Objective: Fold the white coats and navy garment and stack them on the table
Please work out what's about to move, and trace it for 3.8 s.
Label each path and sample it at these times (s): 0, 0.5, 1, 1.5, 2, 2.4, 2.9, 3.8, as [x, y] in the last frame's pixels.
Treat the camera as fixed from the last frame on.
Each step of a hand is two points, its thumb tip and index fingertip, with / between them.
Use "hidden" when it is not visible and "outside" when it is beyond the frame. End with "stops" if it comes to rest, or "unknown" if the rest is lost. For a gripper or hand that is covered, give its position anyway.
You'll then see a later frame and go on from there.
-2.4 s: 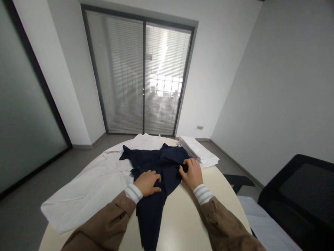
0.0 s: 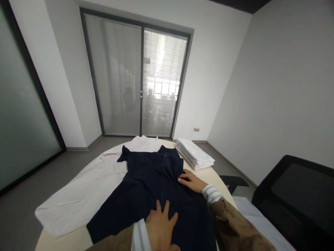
navy short-sleeved shirt: [154, 194] [161, 195] [157, 189] [156, 181] [154, 184] [155, 188] [157, 188] [159, 190]
left hand: outside/[178, 216] [159, 166]/[159, 161] [140, 158]/[137, 151] [134, 148]/[133, 148] [142, 164]/[140, 153] [147, 175]/[149, 165] [166, 187]/[163, 174] [159, 186]/[153, 174]
right hand: [180, 177]/[180, 178] [182, 155]/[181, 161] [174, 162]/[169, 157] [170, 146]/[167, 141] unknown

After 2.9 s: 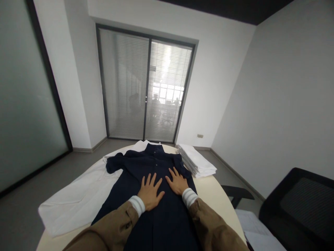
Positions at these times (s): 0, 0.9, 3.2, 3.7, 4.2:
left hand: [164, 192]/[162, 179] [158, 191]/[152, 178] [114, 157]/[114, 154] [122, 160]/[114, 151] [137, 171]/[139, 161]
right hand: [167, 177]/[169, 169] [168, 177]/[170, 170] [124, 217]/[120, 194] [130, 190]/[129, 179] [139, 180]/[136, 180]

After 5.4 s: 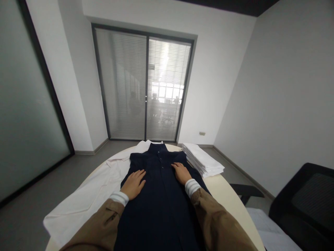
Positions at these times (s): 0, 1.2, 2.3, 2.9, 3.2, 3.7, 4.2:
navy short-sleeved shirt: [162, 195] [161, 195] [171, 192] [172, 193] stops
left hand: [144, 181]/[147, 173] [135, 172]/[133, 167] [157, 171]/[159, 162] [160, 193]/[154, 196] [162, 201]/[158, 202] [170, 200]/[170, 202] [173, 227]/[179, 207]
right hand: [177, 171]/[172, 163] [152, 179]/[153, 169] [160, 167]/[158, 161] [157, 172]/[156, 164] [159, 172]/[156, 167] [162, 170]/[161, 165] [168, 176]/[165, 168]

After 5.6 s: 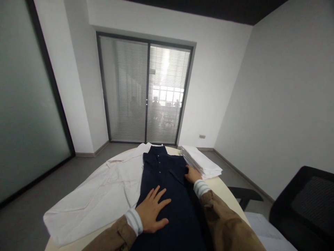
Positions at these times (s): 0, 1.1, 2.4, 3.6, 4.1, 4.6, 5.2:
navy short-sleeved shirt: [167, 197] [161, 194] [161, 200] [162, 200] [161, 200] [160, 199] [160, 192]
left hand: [165, 225]/[172, 200] [165, 225]/[170, 199] [166, 214]/[173, 207] outside/[170, 250] outside outside [166, 223]/[171, 199]

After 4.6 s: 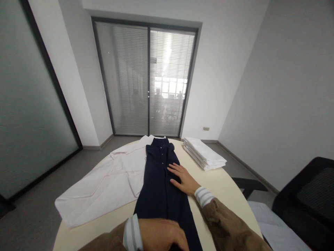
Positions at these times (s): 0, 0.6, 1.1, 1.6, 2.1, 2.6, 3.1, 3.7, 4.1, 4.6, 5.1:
navy short-sleeved shirt: [163, 188] [163, 182] [163, 176] [162, 174] [162, 178] [165, 185] [163, 182] [163, 181] [164, 188] [163, 197] [165, 198]
left hand: outside [169, 211]/[175, 189] [168, 210]/[173, 187] [167, 209]/[171, 186] [166, 210]/[172, 186] [166, 180]/[167, 174] unknown
right hand: [172, 181]/[167, 169] [178, 154]/[175, 152] [174, 147]/[173, 146] [172, 146]/[172, 142] [164, 155]/[166, 151] [174, 161]/[173, 157] [173, 156]/[173, 152] [173, 149]/[174, 143] [176, 158]/[175, 152] [179, 186]/[179, 182] [180, 181]/[181, 177]

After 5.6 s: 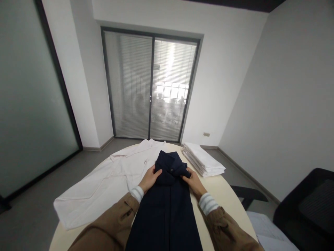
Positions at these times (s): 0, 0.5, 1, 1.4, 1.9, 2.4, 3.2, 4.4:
navy short-sleeved shirt: [167, 195] [166, 201] [167, 206] [168, 205] [167, 204] [167, 202] [168, 203] [170, 206]
left hand: [163, 170]/[163, 166] [147, 172]/[156, 176] [154, 180]/[152, 176] [158, 169]/[154, 164] [157, 171]/[154, 163] [156, 171]/[154, 162] [157, 173]/[151, 164] [155, 197]/[156, 181]
right hand: [181, 177]/[184, 175] [187, 191]/[190, 194] [185, 178]/[183, 171] [182, 175]/[180, 170] [182, 184]/[180, 171] [183, 175]/[181, 169] [184, 176]/[185, 167] [183, 184]/[181, 173]

